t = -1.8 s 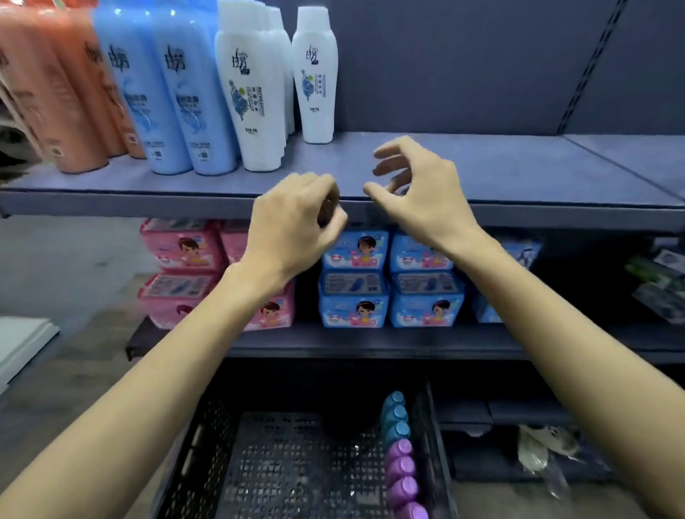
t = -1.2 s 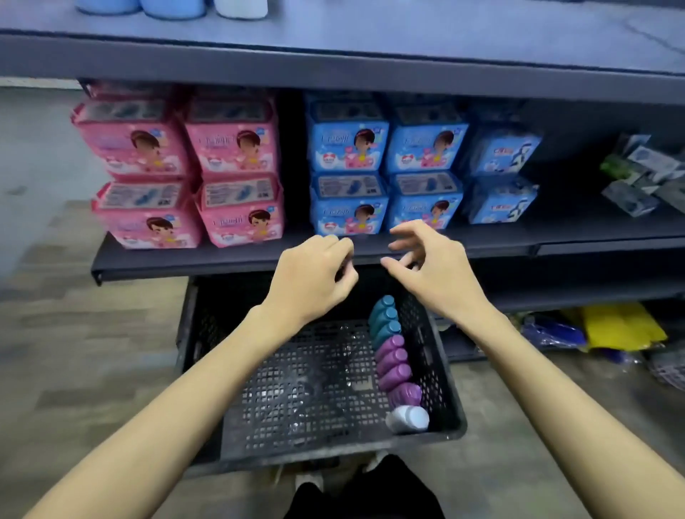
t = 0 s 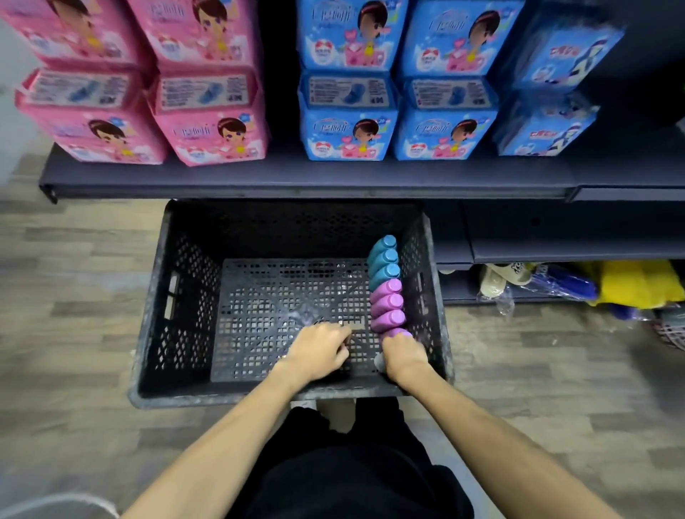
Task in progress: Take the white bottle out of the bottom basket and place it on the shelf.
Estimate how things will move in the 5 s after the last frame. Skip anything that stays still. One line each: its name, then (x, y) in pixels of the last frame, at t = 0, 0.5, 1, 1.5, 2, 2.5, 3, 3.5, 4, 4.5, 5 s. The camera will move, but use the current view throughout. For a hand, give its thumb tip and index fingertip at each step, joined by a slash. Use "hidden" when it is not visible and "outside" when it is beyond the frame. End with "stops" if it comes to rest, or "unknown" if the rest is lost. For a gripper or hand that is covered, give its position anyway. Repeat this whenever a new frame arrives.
white shampoo bottle: (380, 363) (376, 349) (351, 294) (309, 125) hidden hidden hidden hidden hidden hidden hidden
left hand: (343, 343)/(345, 338) (322, 305)/(324, 307) (307, 252)/(309, 252) (289, 91)/(291, 88) outside unknown
right hand: (392, 355)/(388, 341) (389, 337)/(398, 328) (362, 279)/(375, 260) (351, 71)/(380, 52) unknown

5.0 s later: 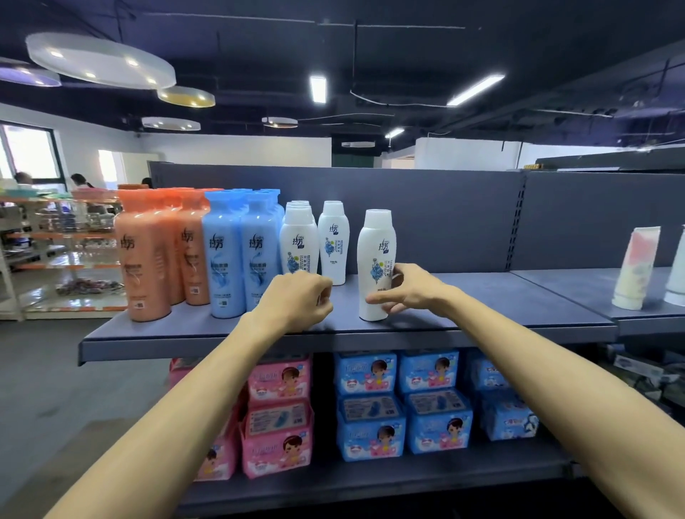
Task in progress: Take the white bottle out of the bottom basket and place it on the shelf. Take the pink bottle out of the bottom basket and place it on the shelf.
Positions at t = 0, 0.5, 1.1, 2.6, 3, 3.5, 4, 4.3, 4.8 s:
white shampoo bottle: (376, 265) (367, 264) (352, 256) (335, 246) stops
left hand: (324, 297)/(318, 300) (324, 302)/(319, 303) (325, 302)/(322, 300) (343, 289)/(336, 290) (341, 289)/(333, 292) (355, 364)/(353, 359) (385, 499)/(379, 486) outside outside
right hand: (367, 301)/(374, 284) (371, 310)/(372, 287) (351, 303)/(360, 289) (337, 282)/(352, 274) (344, 292)/(358, 282) (398, 371)/(413, 358) (415, 513)/(428, 492) outside outside

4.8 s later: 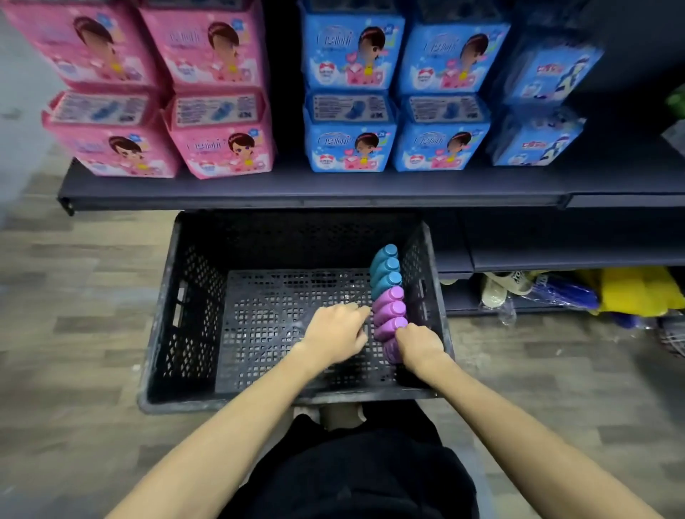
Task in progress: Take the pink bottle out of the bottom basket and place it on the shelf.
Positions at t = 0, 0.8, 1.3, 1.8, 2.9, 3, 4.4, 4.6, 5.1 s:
pink bottle: (392, 350) (388, 354) (375, 357) (354, 313) outside outside outside outside outside
left hand: (365, 325)/(361, 315) (352, 341)/(346, 333) (338, 350)/(333, 343) (326, 318)/(322, 311) (286, 13)/(271, 4) outside outside outside outside
right hand: (408, 336)/(404, 332) (393, 345)/(390, 337) (386, 353)/(379, 351) (355, 318)/(365, 305) outside outside outside outside outside

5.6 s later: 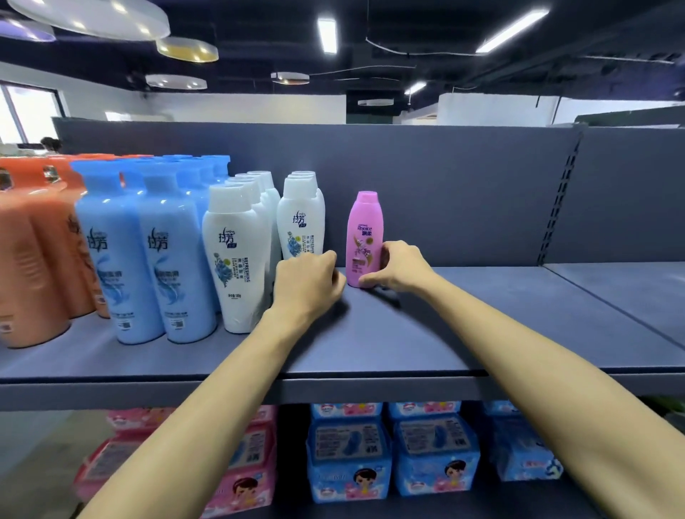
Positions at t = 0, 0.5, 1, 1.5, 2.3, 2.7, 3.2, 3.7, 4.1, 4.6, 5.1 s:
pink bottle: (364, 240) (355, 229) (346, 227) stops
left hand: (335, 269)/(325, 271) (337, 270)/(325, 274) (337, 271)/(324, 273) (338, 274)/(324, 276) (356, 431)/(339, 396) outside/(333, 511) outside outside outside outside outside
right hand: (363, 284)/(371, 269) (354, 271)/(365, 259) (346, 268)/(360, 258) (361, 266)/(374, 250) (395, 398)/(403, 376) outside/(404, 493) outside outside outside outside outside

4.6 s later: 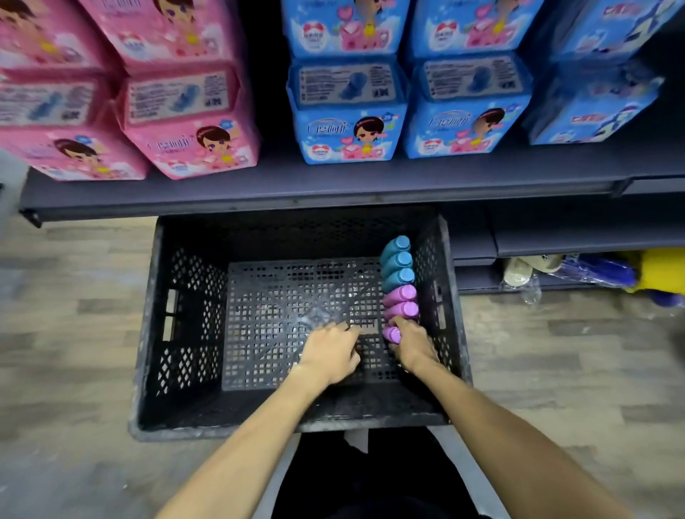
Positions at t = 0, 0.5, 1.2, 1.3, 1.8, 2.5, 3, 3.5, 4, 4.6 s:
pink bottle: (394, 335) (385, 332) (364, 300) (361, 291) (355, 241) outside hidden hidden hidden outside
left hand: (354, 346)/(353, 330) (355, 345)/(351, 336) (330, 319)/(324, 314) (327, 308)/(321, 304) (315, 251)/(309, 243) outside unknown
right hand: (394, 338)/(390, 322) (389, 332)/(383, 327) (360, 317)/(367, 302) (355, 307)/(363, 285) (347, 255)/(360, 207) outside unknown

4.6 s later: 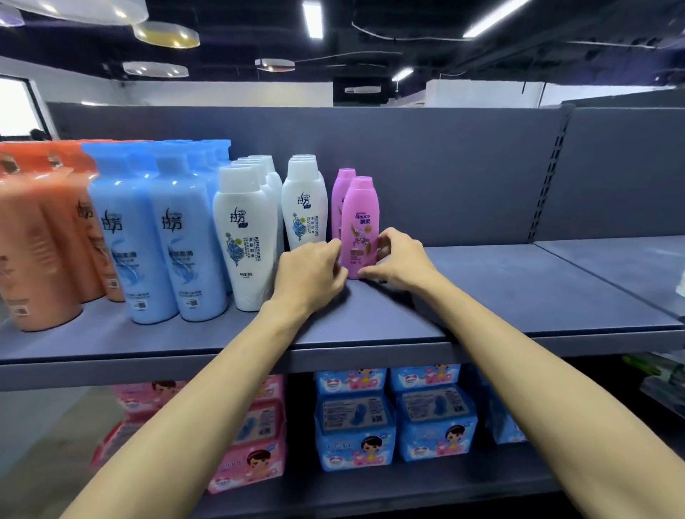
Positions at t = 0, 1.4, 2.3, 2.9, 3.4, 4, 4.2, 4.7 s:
pink bottle: (360, 228) (349, 216) (349, 216) (349, 216) hidden hidden hidden hidden
left hand: (341, 264)/(331, 261) (340, 266)/(331, 262) (356, 385)/(343, 369) outside outside outside outside outside
right hand: (360, 275)/(373, 249) (364, 260)/(372, 248) (390, 361)/(397, 343) outside/(423, 518) outside outside outside outside

